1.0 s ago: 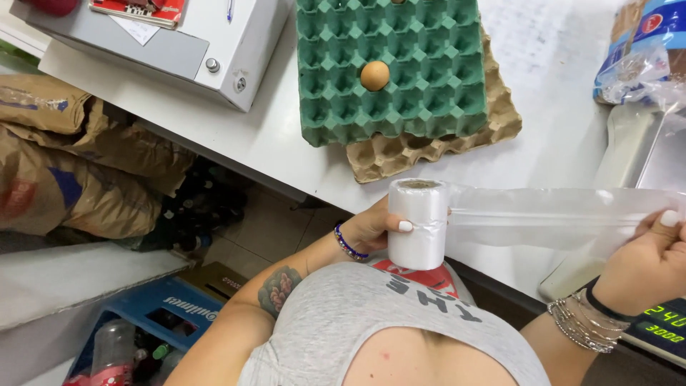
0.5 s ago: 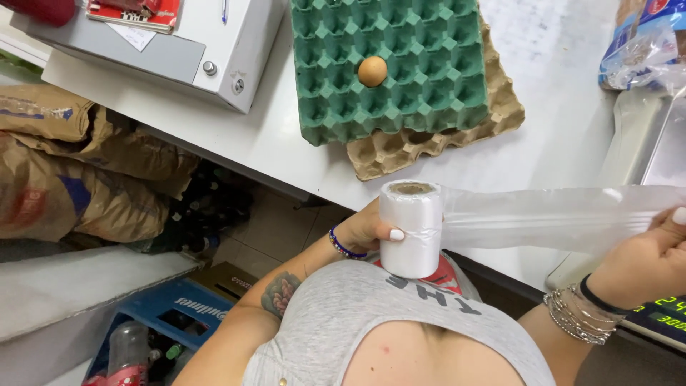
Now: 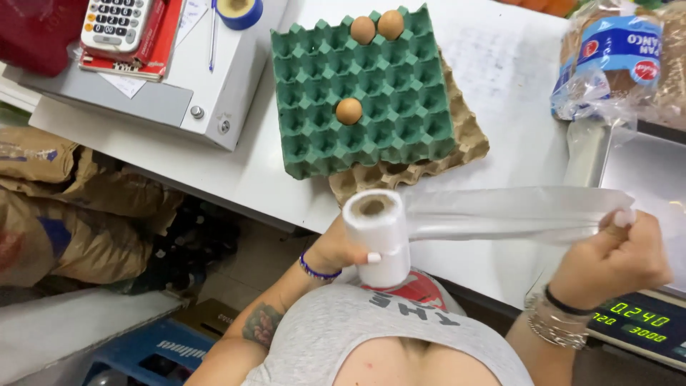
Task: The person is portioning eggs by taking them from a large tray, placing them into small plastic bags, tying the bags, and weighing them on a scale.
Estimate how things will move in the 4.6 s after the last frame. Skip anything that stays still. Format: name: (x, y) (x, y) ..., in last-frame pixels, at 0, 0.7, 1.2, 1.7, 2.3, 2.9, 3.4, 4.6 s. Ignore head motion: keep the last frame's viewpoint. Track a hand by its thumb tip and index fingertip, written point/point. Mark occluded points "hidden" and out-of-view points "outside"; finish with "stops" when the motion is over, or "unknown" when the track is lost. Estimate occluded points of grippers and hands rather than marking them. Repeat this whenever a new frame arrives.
roll of clear plastic bags: (377, 238) (459, 209) stops
small clear plastic bag: (520, 214) (511, 282) (405, 233) (331, 250) (225, 194) (231, 194) (254, 180) (249, 164)
left hand: (382, 257)/(395, 203) (455, 237)/(458, 182) (408, 239)/(406, 217) (314, 216)/(321, 217) (222, 159)/(221, 156) (218, 142)/(214, 158) (219, 170)/(223, 173) (219, 161)/(228, 165)
right hand: (617, 219)/(598, 227) (530, 291)/(530, 298) (416, 232)/(423, 229) (346, 221)/(343, 216) (257, 176)/(258, 175) (265, 193)/(267, 179) (327, 147)/(322, 122) (382, 62)/(372, 19)

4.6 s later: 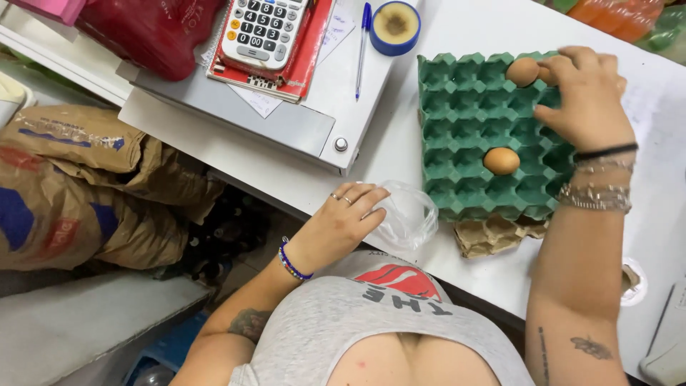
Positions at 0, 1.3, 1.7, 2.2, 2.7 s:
small clear plastic bag: (403, 218) (368, 224) (390, 220) (393, 223) (387, 224)
brown egg: (522, 72) hidden (380, 216) stops
left hand: (369, 210)/(377, 214) (390, 255)/(387, 254) (377, 234)/(384, 238) (375, 233)/(381, 239) (364, 229)/(371, 238)
right hand: (535, 112)/(536, 66) (394, 234)/(392, 236) (449, 190)/(446, 182) (545, 75)/(577, 82) (523, 99)/(530, 89)

